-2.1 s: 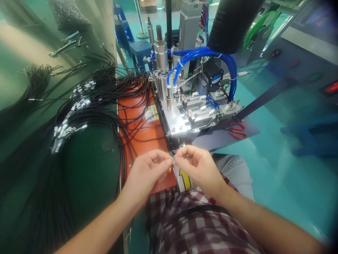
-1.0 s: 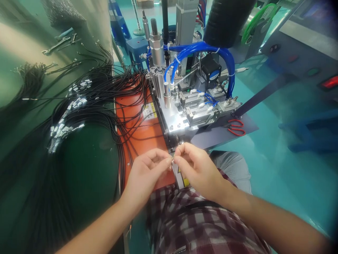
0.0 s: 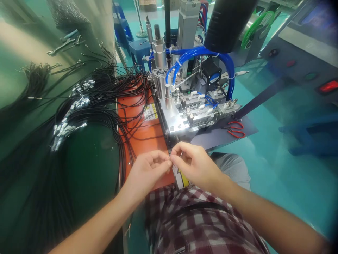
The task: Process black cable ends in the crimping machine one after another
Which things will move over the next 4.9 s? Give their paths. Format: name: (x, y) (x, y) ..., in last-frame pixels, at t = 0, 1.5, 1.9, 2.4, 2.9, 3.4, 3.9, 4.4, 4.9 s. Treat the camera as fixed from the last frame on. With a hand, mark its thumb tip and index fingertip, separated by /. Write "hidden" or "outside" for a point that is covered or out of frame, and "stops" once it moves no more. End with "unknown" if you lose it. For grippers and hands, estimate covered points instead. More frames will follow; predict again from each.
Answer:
black cable with stripped wire ends: (171, 159) (182, 149) (183, 148) (183, 149) (186, 148) (185, 147) (184, 144) stops
left hand: (175, 160)/(172, 165) (184, 146)/(180, 153) (184, 146)/(181, 152) (186, 148)/(183, 154) (188, 149)/(185, 153) (187, 148)/(185, 151) (176, 149)/(183, 146) (174, 149)/(181, 144) (174, 150)/(181, 144)
right hand: (174, 157)/(174, 162) (184, 149)/(185, 153) (187, 146)/(186, 152) (188, 147)/(190, 153) (188, 146)/(193, 153) (188, 145)/(192, 152) (188, 141)/(191, 147) stops

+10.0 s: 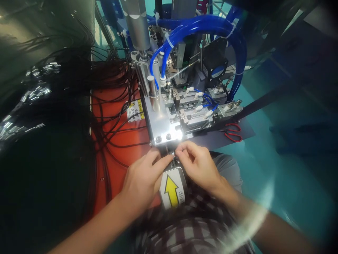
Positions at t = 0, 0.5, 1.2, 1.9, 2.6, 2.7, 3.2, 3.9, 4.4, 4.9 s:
black cable with stripped wire ends: (174, 155) (174, 155) (174, 154) (174, 155) (173, 156) (173, 156) (172, 156) (144, 166) stops
left hand: (163, 164)/(171, 156) (163, 165)/(170, 157) (163, 165)/(171, 156) (159, 165)/(170, 158) (157, 164)/(168, 158) (155, 163)/(168, 158) (155, 163)/(166, 156) (129, 170)/(143, 166) (126, 173)/(143, 165) (128, 168)/(143, 163)
right hand: (178, 152)/(177, 156) (179, 150)/(179, 155) (178, 149)/(179, 156) (177, 152)/(182, 160) (177, 151)/(181, 160) (177, 151)/(181, 160) (178, 150)/(181, 160) (179, 151)/(181, 161) (188, 151)/(191, 163) (201, 184)/(203, 192)

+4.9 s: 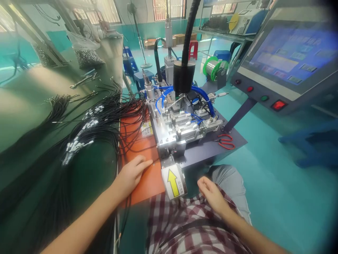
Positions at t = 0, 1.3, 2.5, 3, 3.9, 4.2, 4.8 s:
black cable with stripped wire ends: (154, 162) (144, 172) (166, 162) (165, 163) (166, 169) (163, 165) (162, 162)
left hand: (143, 164)/(153, 162) (138, 175)/(145, 177) (166, 163)/(168, 165) (165, 164)/(166, 162) (163, 168)/(169, 164) (162, 164)/(166, 161) (161, 162)/(164, 161)
right hand: (198, 180)/(202, 190) (177, 216)/(181, 222) (171, 163)/(171, 165) (167, 160)/(171, 165) (168, 167)/(169, 171) (164, 164)/(168, 172) (166, 158)/(165, 166)

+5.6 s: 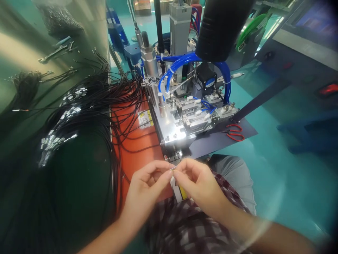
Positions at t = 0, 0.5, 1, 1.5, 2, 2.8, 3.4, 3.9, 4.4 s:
left hand: (173, 171)/(173, 170) (168, 166)/(164, 177) (172, 170)/(169, 179) (176, 174)/(173, 180) (174, 173)/(172, 174) (170, 167)/(168, 178) (174, 172)/(170, 182) (175, 172)/(171, 181) (173, 169)/(169, 178)
right hand: (172, 173)/(178, 180) (168, 179)/(168, 189) (172, 169)/(178, 172) (178, 164)/(179, 171) (176, 172)/(178, 176) (174, 170)/(176, 176) (178, 171)/(177, 177) (178, 168)/(177, 175) (177, 170)/(179, 175)

